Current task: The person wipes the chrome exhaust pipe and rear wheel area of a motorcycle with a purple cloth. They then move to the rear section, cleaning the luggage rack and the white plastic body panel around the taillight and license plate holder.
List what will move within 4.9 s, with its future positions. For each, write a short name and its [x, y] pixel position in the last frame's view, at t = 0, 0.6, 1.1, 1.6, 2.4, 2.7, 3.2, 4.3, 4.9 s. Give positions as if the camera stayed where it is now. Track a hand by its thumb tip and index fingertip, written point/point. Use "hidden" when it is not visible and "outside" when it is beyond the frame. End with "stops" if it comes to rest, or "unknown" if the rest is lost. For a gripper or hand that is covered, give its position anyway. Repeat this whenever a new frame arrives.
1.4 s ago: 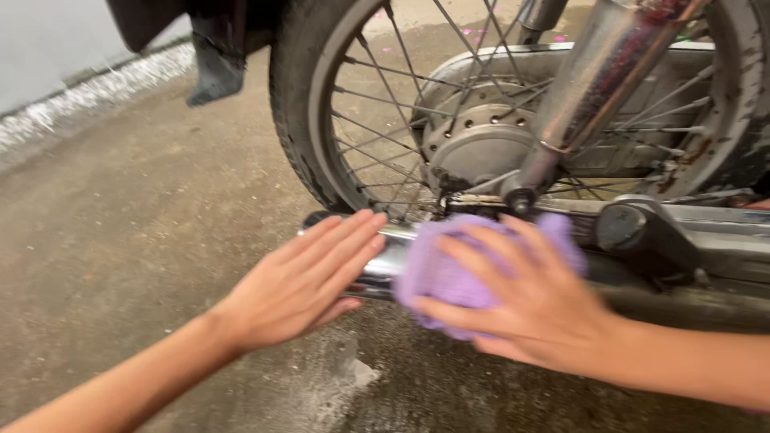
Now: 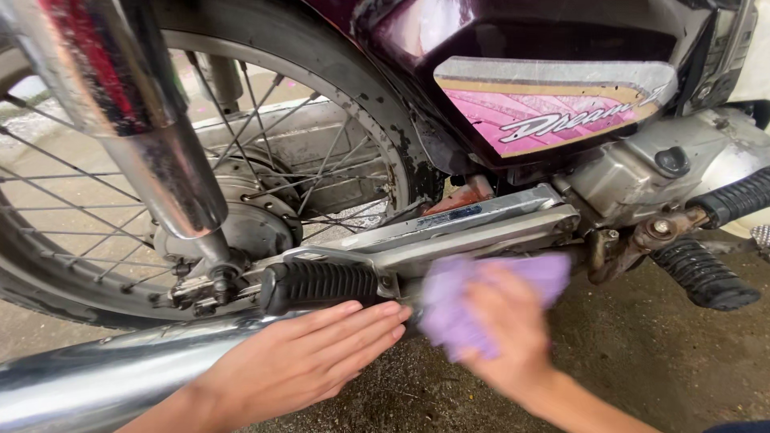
purple cloth: [484, 298] [449, 310] [443, 316] [514, 292] outside outside outside outside outside
left hand: [352, 376]/[400, 332] [359, 369]/[398, 320] [358, 366]/[396, 322] [390, 349]/[414, 310] [713, 88]/outside [767, 60]/outside outside outside outside
right hand: [450, 334]/[472, 298] [419, 361]/[425, 309] [412, 359]/[404, 330] [506, 306]/[519, 286] outside outside outside outside outside

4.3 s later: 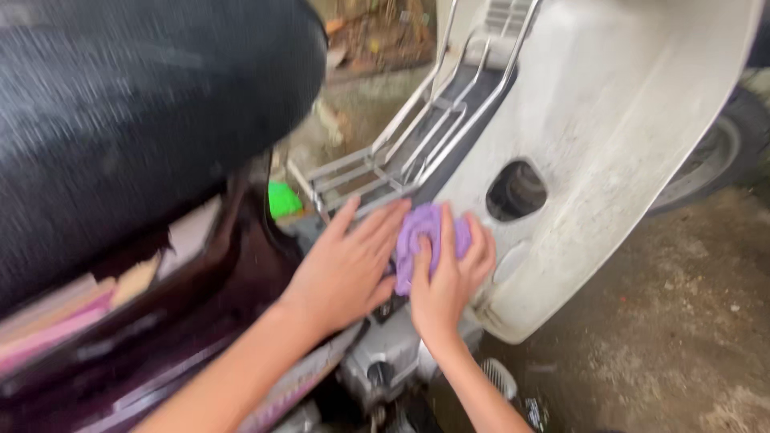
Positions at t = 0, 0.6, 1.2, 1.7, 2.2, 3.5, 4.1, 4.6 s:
purple cloth: [430, 244] [471, 197] [472, 202] [461, 224] [453, 243] [444, 226] [499, 201] [481, 209]
left hand: [396, 283]/[399, 222] [406, 267]/[419, 213] [410, 272]/[419, 219] [409, 274]/[435, 206] [406, 281]/[431, 203] [399, 259]/[435, 198] [410, 294]/[440, 224] [416, 299]/[429, 223]
right hand: [424, 239]/[442, 208] [437, 198]/[467, 157] [447, 209]/[449, 180] [421, 245]/[434, 229] [422, 247]/[430, 218] [429, 232]/[451, 193] [489, 184]/[450, 201] [447, 217]/[449, 196]

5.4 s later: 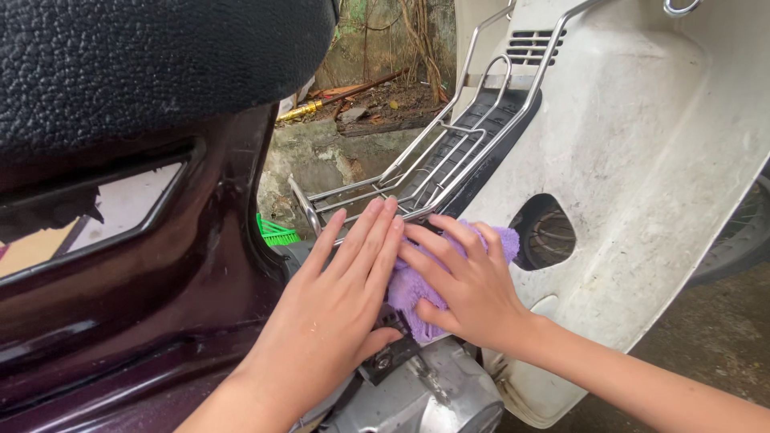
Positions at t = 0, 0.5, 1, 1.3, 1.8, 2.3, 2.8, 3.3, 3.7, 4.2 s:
purple cloth: [443, 277] [445, 270] [492, 208] [598, 69] [659, 42] [659, 84] [611, 133] [624, 175] [619, 184] [559, 174]
left hand: [397, 333]/[401, 221] [411, 322]/[401, 215] [473, 260]/[459, 164] [519, 256]/[524, 170] [519, 272]/[525, 192] [561, 182]/[577, 115] [564, 178]/[573, 119] [561, 177]/[572, 116] [566, 177]/[579, 113] [491, 295]/[494, 221]
right hand: [417, 293]/[399, 243] [421, 290]/[413, 246] [479, 211]/[489, 174] [584, 59]/[610, 29] [667, 23]/[678, 5] [651, 88]/[706, 47] [596, 140]/[644, 94] [617, 174]/[662, 146] [617, 187]/[669, 150] [532, 186]/[534, 134]

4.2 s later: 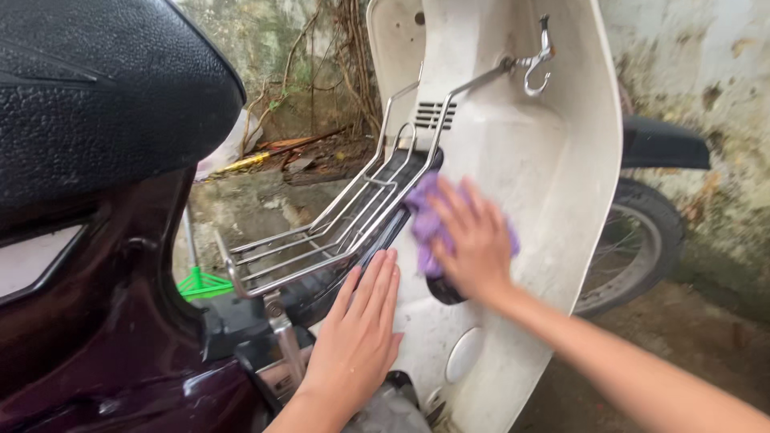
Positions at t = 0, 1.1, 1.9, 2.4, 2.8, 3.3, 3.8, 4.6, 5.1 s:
purple cloth: [450, 226] [407, 318] [435, 359] [485, 262] [469, 241] [493, 215] [432, 364] [456, 348] [439, 370]
left hand: [403, 335]/[398, 268] [390, 351]/[369, 283] [396, 349]/[379, 280] [405, 339]/[386, 270] [417, 311]/[413, 247] [421, 314]/[416, 250] [419, 312]/[413, 250] stops
right hand: [432, 237]/[428, 195] [374, 350]/[370, 293] [430, 373]/[445, 324] [487, 255]/[519, 227] [468, 240]/[483, 199] [491, 211]/[507, 176] [420, 363]/[419, 355] [462, 340]/[486, 320] [426, 380]/[447, 328]

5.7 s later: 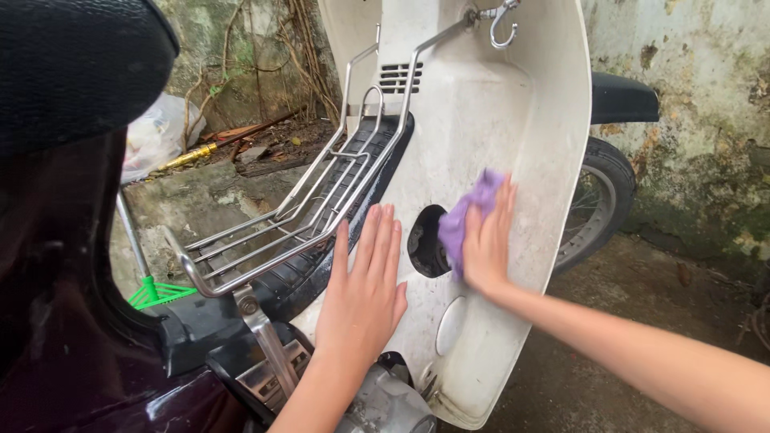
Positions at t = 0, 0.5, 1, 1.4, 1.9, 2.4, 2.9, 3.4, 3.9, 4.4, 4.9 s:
purple cloth: [470, 223] [469, 219] [476, 185] [417, 232] [453, 193] [443, 337] [436, 353] [401, 240] [411, 198] [411, 186] [473, 223]
left hand: [407, 285]/[399, 219] [406, 285]/[397, 219] [404, 285]/[395, 220] [395, 287]/[364, 217] [396, 279]/[367, 216] [398, 279]/[370, 216] [385, 274]/[371, 219] [391, 268]/[356, 213] [387, 284]/[364, 220] stops
right hand: [476, 206]/[505, 177] [461, 220]/[482, 175] [477, 176]/[495, 139] [396, 247]/[382, 199] [461, 173]/[462, 133] [442, 329]/[467, 291] [424, 393]/[404, 339] [382, 229]/[371, 175] [413, 154]/[421, 129] [387, 216]/[381, 170] [466, 209]/[476, 174]

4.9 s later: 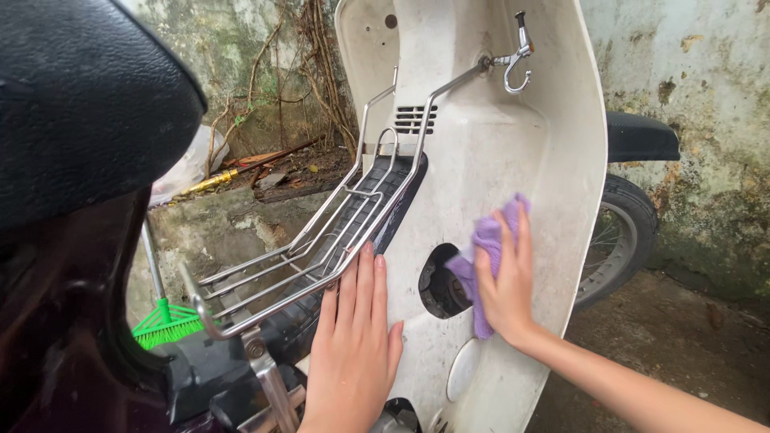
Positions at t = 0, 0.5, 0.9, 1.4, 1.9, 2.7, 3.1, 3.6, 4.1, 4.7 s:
purple cloth: [490, 262] [490, 254] [473, 328] [449, 364] [486, 261] [402, 268] [409, 315] [456, 383] [492, 215] [488, 215]
left hand: [402, 323]/[380, 259] [402, 325]/[380, 258] [398, 326]/[375, 259] [379, 323]/[374, 263] [389, 320]/[380, 259] [387, 347]/[351, 280] [390, 393]/[358, 286] [406, 387]/[359, 287] [404, 363]/[362, 282] [410, 341]/[376, 267]
right hand: [483, 247]/[493, 213] [483, 254]/[507, 217] [465, 328]/[485, 288] [435, 399]/[433, 350] [476, 248]/[497, 205] [364, 289]/[364, 238] [385, 354]/[370, 295] outside/[428, 380] [473, 187]/[490, 149] [458, 206]/[474, 158]

